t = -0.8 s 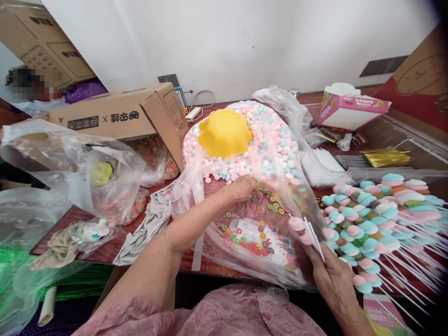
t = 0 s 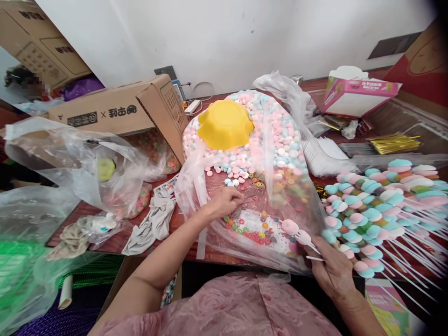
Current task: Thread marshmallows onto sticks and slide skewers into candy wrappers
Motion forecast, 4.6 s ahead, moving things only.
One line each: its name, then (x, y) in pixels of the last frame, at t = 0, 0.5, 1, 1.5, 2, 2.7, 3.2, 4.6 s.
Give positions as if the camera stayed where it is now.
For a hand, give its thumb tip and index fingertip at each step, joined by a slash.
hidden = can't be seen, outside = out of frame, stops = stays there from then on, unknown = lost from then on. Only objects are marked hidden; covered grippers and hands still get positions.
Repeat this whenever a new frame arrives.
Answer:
bunch of white sticks: (313, 251) (310, 249) (307, 250) (297, 254) (284, 251) (279, 246) (278, 245) (293, 242)
marshmallow candy skewer: (300, 234) (296, 234) (294, 233) (281, 236) (273, 235) (266, 230) (266, 230) (279, 228)
pink marshmallow: (290, 227) (287, 226) (285, 226) (272, 229) (265, 228) (260, 224) (261, 226) (275, 223)
orange gummy ring: hidden hidden hidden (253, 214) (249, 221) (248, 218) (254, 223) (268, 221)
left hand: (239, 199)/(241, 203) (236, 205)/(237, 207) (240, 202)/(241, 205) (256, 221)/(250, 213) (251, 226)/(248, 221) (249, 224)/(248, 211) (253, 223)/(254, 220) (229, 188)/(235, 190)
right hand: (307, 248)/(301, 238) (306, 247)/(298, 237) (309, 250)/(299, 237) (301, 254)/(288, 241) (296, 258)/(280, 246) (286, 252)/(273, 241) (282, 249)/(270, 237) (293, 243)/(282, 235)

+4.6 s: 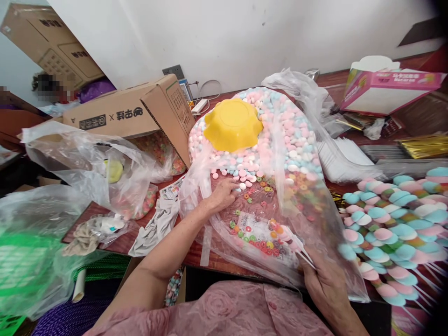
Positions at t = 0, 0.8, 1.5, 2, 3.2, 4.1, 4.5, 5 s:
bunch of white sticks: (305, 257) (307, 261) (297, 264) (291, 260) (282, 259) (283, 252) (273, 246) (274, 247)
marshmallow candy skewer: (290, 239) (291, 243) (280, 247) (273, 242) (266, 240) (267, 238) (254, 236) (254, 237)
pink marshmallow: (285, 233) (284, 236) (272, 240) (266, 235) (260, 232) (264, 231) (249, 230) (249, 230)
orange gummy ring: (278, 231) (277, 231) (264, 236) (259, 230) (254, 227) (248, 226) stops
blue marshmallow: (235, 186) (242, 195) (252, 224) (253, 220) (247, 220) (256, 226) (241, 218) (243, 219)
left hand: (236, 192)/(242, 194) (245, 200)/(247, 191) (258, 234)/(252, 221) (256, 227)/(256, 221) (251, 225)/(246, 215) (255, 223)/(259, 218) (232, 201)/(245, 218) (234, 203)/(248, 221)
right hand: (306, 258)/(294, 247) (303, 259)/(292, 249) (299, 266)/(286, 258) (288, 263)/(278, 264) (280, 262)/(267, 255) (280, 258)/(270, 254) (270, 255)/(262, 254) (267, 257)/(257, 251)

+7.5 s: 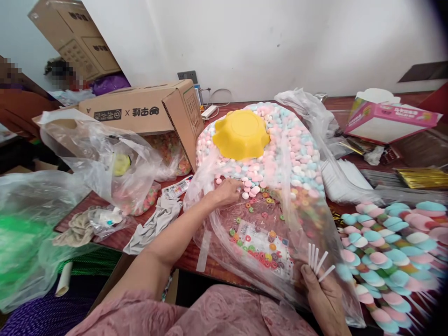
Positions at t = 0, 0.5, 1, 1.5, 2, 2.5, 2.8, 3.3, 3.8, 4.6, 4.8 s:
bunch of white sticks: (317, 264) (313, 263) (309, 259) (304, 262) (296, 264) (288, 268) (290, 265) (286, 258) (307, 255) (306, 261) (306, 259)
blue and pink marshmallow: hidden (239, 199) (249, 209) (263, 224) (254, 225) (258, 233) (259, 231) (259, 228) (292, 248) (292, 254) (293, 254)
left hand: (238, 194)/(245, 193) (240, 200)/(239, 202) (242, 208)/(244, 210) (267, 229)/(262, 212) (260, 233)/(249, 212) (264, 241)/(262, 231) (262, 237)/(263, 233) (268, 236)/(268, 225) (275, 238)/(284, 227) (238, 201)/(245, 203) (244, 202)/(246, 204)
right hand: (300, 266)/(292, 261) (296, 265)/(288, 263) (298, 262)/(286, 254) (291, 267)/(290, 277) (288, 272)/(280, 270) (296, 279)/(280, 262) (284, 273)/(272, 258) (281, 266)/(271, 256) (295, 263)/(288, 252) (298, 268)/(292, 269) (298, 268)/(290, 266)

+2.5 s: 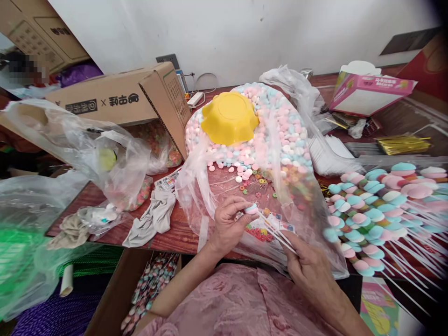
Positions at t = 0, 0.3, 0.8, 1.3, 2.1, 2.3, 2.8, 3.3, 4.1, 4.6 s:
bunch of white sticks: (281, 238) (282, 234) (279, 230) (298, 224) (297, 230) (297, 229) (296, 228) (297, 230) (282, 229) (278, 237)
blue and pink marshmallow: (251, 209) (252, 208) (253, 206) (284, 220) (285, 226) (285, 226) (284, 225) (285, 226) (269, 222) (266, 228)
orange gummy ring: hidden hidden hidden hidden hidden hidden hidden hidden (244, 200) (250, 212)
left hand: (258, 216)/(254, 207) (256, 213)/(256, 209) (261, 212)/(261, 202) (268, 212)/(275, 202) (232, 185)/(239, 186) (238, 186)/(239, 187) (250, 178)/(251, 180) (258, 182)/(259, 186) (247, 205)/(243, 198) (249, 217)/(253, 215)
right hand: (288, 246)/(274, 234) (277, 242)/(266, 231) (275, 237)/(266, 230) (288, 233)/(281, 224) (290, 237)/(285, 239) (290, 237)/(283, 237) (288, 238)/(283, 240) (290, 238)/(283, 235) (281, 237)/(272, 231) (283, 244)/(273, 236)

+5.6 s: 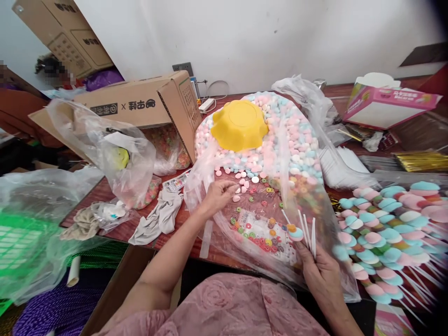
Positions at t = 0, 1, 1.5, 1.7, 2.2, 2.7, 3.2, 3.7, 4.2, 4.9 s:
bunch of white sticks: (308, 234) (298, 245) (298, 246) (297, 244) (306, 240) (300, 243) (299, 246) (296, 247) (290, 248) (286, 240)
blue and pink marshmallow: (296, 234) (288, 239) (288, 240) (286, 238) (293, 237) (288, 238) (285, 240) (284, 240) (279, 239) (274, 234)
orange gummy ring: (291, 228) (283, 233) (282, 234) (280, 233) (288, 230) (282, 233) (279, 234) (278, 235) (273, 233) (269, 227)
pink marshmallow: hidden hidden hidden hidden hidden (270, 213) (264, 212) (262, 211) (263, 215) (260, 210)
left hand: (240, 188)/(241, 189) (242, 178)/(244, 181) (244, 190)/(248, 192) (245, 190)/(249, 190) (251, 186)/(252, 190) (273, 217)/(272, 207) (268, 219)/(264, 207) (268, 217)/(262, 205) (266, 218)/(269, 214) (262, 215)/(262, 202)
right hand: (296, 244)/(290, 237) (293, 250)/(287, 247) (292, 251)/(286, 243) (292, 251)/(286, 242) (295, 247)/(288, 245) (291, 247)/(282, 240) (291, 253)/(285, 256) (290, 253)/(283, 254) (287, 253)/(279, 254) (277, 247)/(268, 241)

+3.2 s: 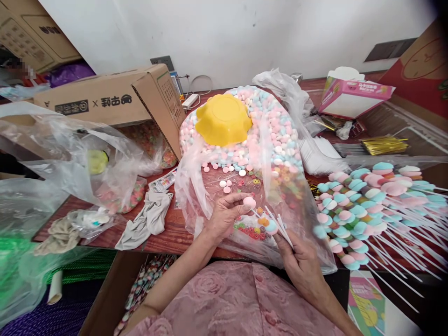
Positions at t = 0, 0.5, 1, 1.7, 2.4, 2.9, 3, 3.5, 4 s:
bunch of white sticks: (283, 231) (281, 232) (275, 233) (271, 227) (275, 226) (302, 216) (314, 216) (310, 235) hidden
blue and pink marshmallow: (271, 227) (270, 227) (266, 227) (260, 223) (281, 220) (296, 218) (305, 218) (294, 226) hidden
orange gummy ring: (265, 222) (264, 223) (260, 221) (256, 217) (277, 215) (292, 213) (301, 213) hidden hidden
pink marshmallow: (249, 203) (248, 202) (249, 205) (247, 201) (262, 218) (288, 208) (298, 207) (290, 218) hidden
left hand: (253, 208)/(249, 198) (254, 207)/(248, 196) (252, 208)/(255, 204) (249, 206)/(248, 193) (266, 228)/(275, 224) (215, 199)/(220, 196) (213, 199)/(218, 198) (274, 203)/(288, 199) unknown
right hand: (276, 238)/(272, 241) (275, 238)/(270, 239) (273, 239)/(267, 240) (264, 234)/(255, 230) (267, 234)/(259, 230) (298, 227)/(296, 234) (304, 227)/(302, 232) (290, 234)/(287, 236) unknown

